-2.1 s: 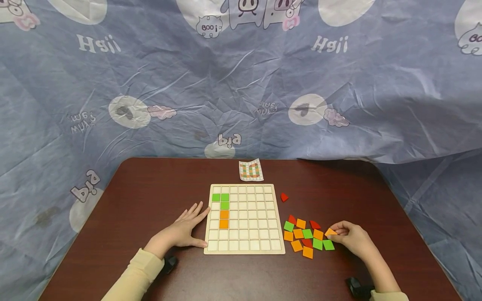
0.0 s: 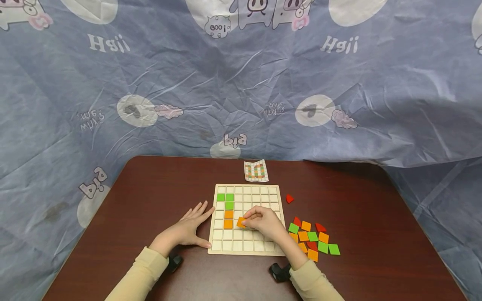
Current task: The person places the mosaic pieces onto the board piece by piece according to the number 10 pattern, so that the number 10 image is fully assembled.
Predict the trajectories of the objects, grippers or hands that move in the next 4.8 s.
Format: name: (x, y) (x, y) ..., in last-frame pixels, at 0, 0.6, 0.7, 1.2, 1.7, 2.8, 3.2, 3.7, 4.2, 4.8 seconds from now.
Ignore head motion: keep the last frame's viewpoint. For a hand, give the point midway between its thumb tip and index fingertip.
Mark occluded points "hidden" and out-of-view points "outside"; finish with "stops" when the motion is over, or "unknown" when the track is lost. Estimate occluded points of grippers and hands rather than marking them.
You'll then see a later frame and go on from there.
orange square tile: (242, 222) (228, 234) stops
orange square tile: (306, 227) (306, 227) (306, 227) (306, 227) (306, 227) (306, 227) (308, 228) (307, 230) (300, 224) (266, 220)
right hand: (247, 222) (233, 232) (233, 232) (235, 233) (253, 220) (307, 226) (311, 228) (310, 231) (304, 226) (270, 221)

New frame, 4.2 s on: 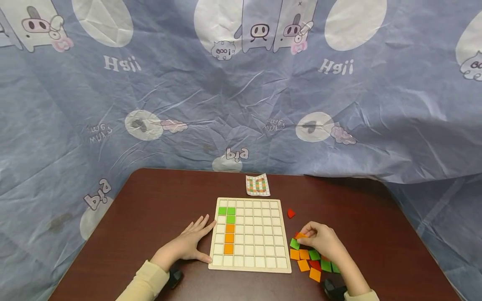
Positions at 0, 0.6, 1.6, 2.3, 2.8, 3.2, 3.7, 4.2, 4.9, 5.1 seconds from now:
orange square tile: (300, 237) (267, 233) (222, 241) (218, 247) stops
right hand: (305, 239) (270, 234) (227, 241) (224, 246) (226, 243) (254, 229) (299, 232) (307, 246) (308, 255) (308, 255)

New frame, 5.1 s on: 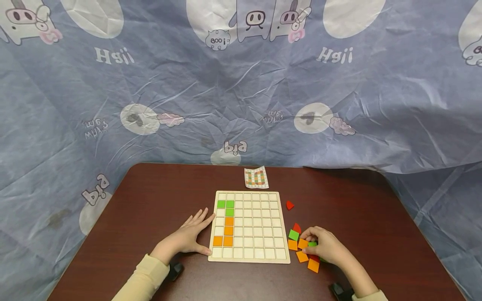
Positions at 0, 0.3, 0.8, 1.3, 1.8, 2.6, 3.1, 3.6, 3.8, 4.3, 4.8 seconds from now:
orange square tile: (304, 244) (305, 244) (298, 234) (271, 224) (246, 227) (238, 241) stops
right hand: (307, 247) (309, 248) (299, 236) (274, 226) (250, 227) (242, 240) (242, 240) (254, 221) (266, 208) (289, 197) (293, 202)

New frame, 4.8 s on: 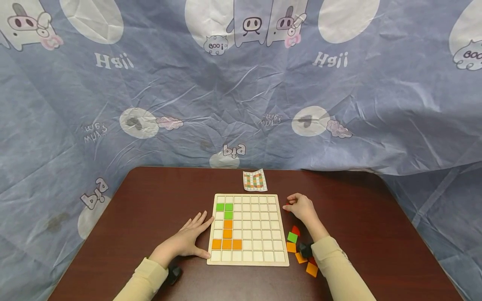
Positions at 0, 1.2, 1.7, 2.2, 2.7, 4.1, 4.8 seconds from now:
red quarter-circle tile: hidden (288, 201) (268, 200) (251, 203) (246, 206) stops
right hand: (291, 204) (289, 203) (270, 198) (255, 201) (251, 204) (274, 198) (293, 228)

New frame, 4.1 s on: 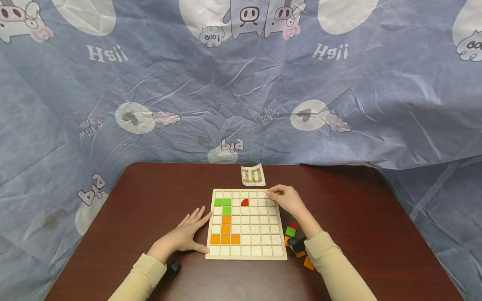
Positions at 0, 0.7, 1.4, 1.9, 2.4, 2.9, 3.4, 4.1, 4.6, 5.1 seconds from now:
green square tile: (291, 232) (291, 232) (290, 231) (292, 232) (287, 221) (271, 206) (261, 199) (254, 201) stops
right hand: (272, 194) (292, 224) (293, 232) (294, 234) (290, 224) (274, 208) (263, 199) (257, 199) (257, 201) (261, 199)

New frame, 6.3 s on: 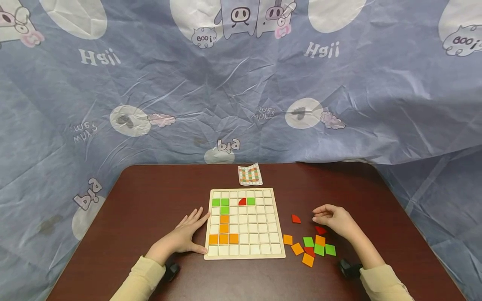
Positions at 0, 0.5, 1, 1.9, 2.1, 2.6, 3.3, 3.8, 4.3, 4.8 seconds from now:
red quarter-circle tile: (321, 231) (320, 230) (321, 228) (299, 211) (290, 203) (269, 196) (260, 200) stops
right hand: (318, 217) (323, 229) (324, 231) (302, 213) (293, 206) (275, 196) (265, 199) (264, 200) (265, 201) (280, 194)

